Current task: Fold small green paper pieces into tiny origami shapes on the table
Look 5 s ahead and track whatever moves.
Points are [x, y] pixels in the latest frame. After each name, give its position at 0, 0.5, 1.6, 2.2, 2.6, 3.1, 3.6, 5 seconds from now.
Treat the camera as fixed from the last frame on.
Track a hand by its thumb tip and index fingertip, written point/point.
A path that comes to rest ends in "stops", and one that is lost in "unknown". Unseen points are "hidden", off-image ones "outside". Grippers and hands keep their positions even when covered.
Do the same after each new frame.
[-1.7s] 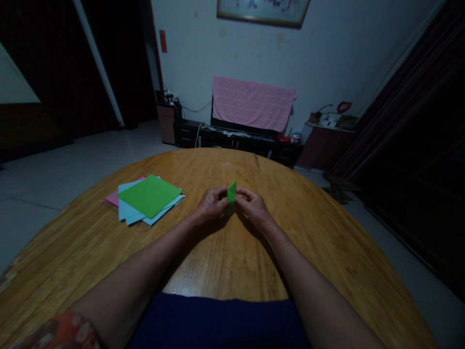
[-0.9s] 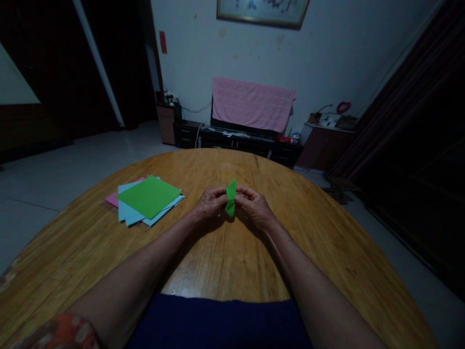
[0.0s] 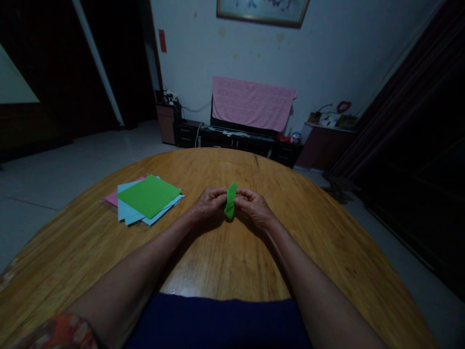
left hand: [234, 196]/[238, 202] [237, 202]/[239, 196] [235, 208]/[237, 204] [228, 207]/[231, 194] [226, 208]/[227, 201] [225, 208]/[226, 208] [224, 207]/[224, 209] [224, 209]/[228, 197]
right hand: [233, 199]/[233, 193] [232, 198]/[235, 193] [234, 198]/[236, 193] [235, 206]/[234, 199] [241, 209]/[231, 204] stops

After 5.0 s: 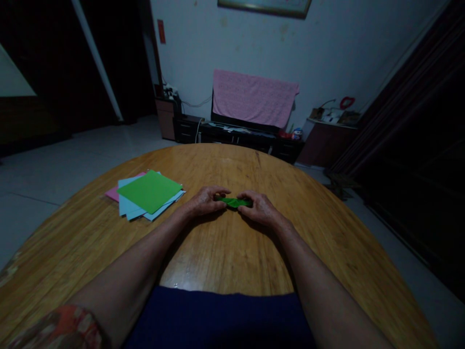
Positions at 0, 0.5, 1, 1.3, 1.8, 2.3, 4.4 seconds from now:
folded green origami paper: [233, 203] [233, 204] [233, 202] [233, 202] [240, 186] [238, 186] [233, 187]
left hand: [225, 205]/[230, 193] [223, 205]/[228, 195] [223, 203]/[228, 197] [224, 203]/[228, 202] [231, 190]/[230, 180] [237, 191]/[236, 191] [229, 196]/[233, 200]
right hand: [241, 208]/[236, 200] [242, 210]/[236, 200] [242, 206]/[238, 201] [241, 207]/[237, 203] [244, 191]/[243, 192] [241, 190]/[237, 192] [233, 197]/[235, 190]

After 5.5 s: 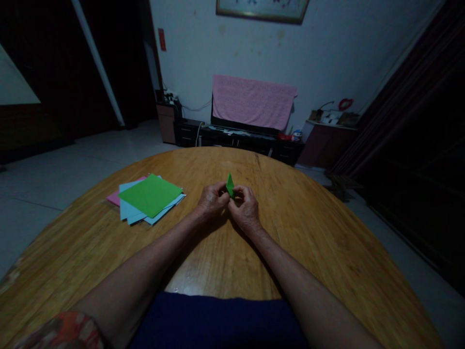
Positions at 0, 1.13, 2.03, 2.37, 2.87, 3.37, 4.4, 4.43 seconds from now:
folded green origami paper: [230, 187] [229, 185] [236, 188] [234, 190] [236, 191] [235, 196] [240, 194] [240, 194]
right hand: [230, 198]/[232, 192] [234, 195]/[228, 191] [236, 190]/[233, 192] [233, 192]/[230, 193] [234, 192]/[232, 194] [232, 201]/[231, 196] unknown

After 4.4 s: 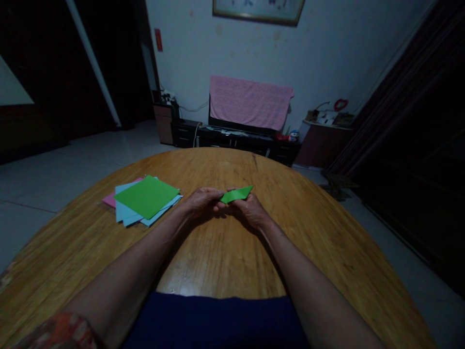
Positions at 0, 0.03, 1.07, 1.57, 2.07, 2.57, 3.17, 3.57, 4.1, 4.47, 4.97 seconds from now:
folded green origami paper: [236, 195] [236, 195] [232, 198] [230, 202] stops
left hand: [226, 194]/[226, 199] [225, 194]/[226, 199] [221, 198]/[220, 203] [220, 200]/[223, 203] [220, 202]/[223, 201] [221, 203]/[221, 206] stops

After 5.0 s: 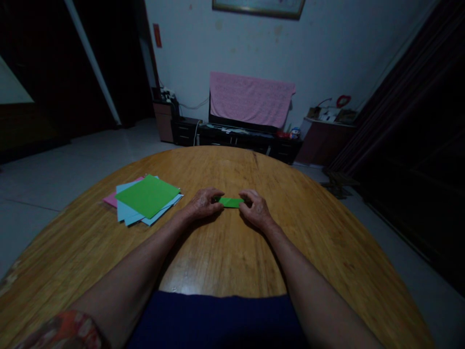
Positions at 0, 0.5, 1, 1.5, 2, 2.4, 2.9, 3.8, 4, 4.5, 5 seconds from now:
folded green origami paper: [231, 203] [232, 202] [231, 186] [233, 189] [234, 189] [233, 191] [233, 194] stops
left hand: [221, 205]/[224, 195] [222, 206]/[223, 206] [221, 193]/[219, 192] [224, 193]/[221, 195] [223, 196]/[223, 195] [222, 195]/[225, 197] [225, 200]/[228, 201] [224, 198]/[227, 186] stops
right hand: [242, 204]/[238, 196] [240, 207]/[236, 196] [247, 187]/[245, 184] [236, 195]/[235, 185] [243, 191]/[243, 184] [242, 193]/[239, 190] [238, 198]/[236, 192] [238, 199]/[236, 191] [237, 199]/[236, 188] [237, 199]/[235, 189] [237, 198]/[232, 192]

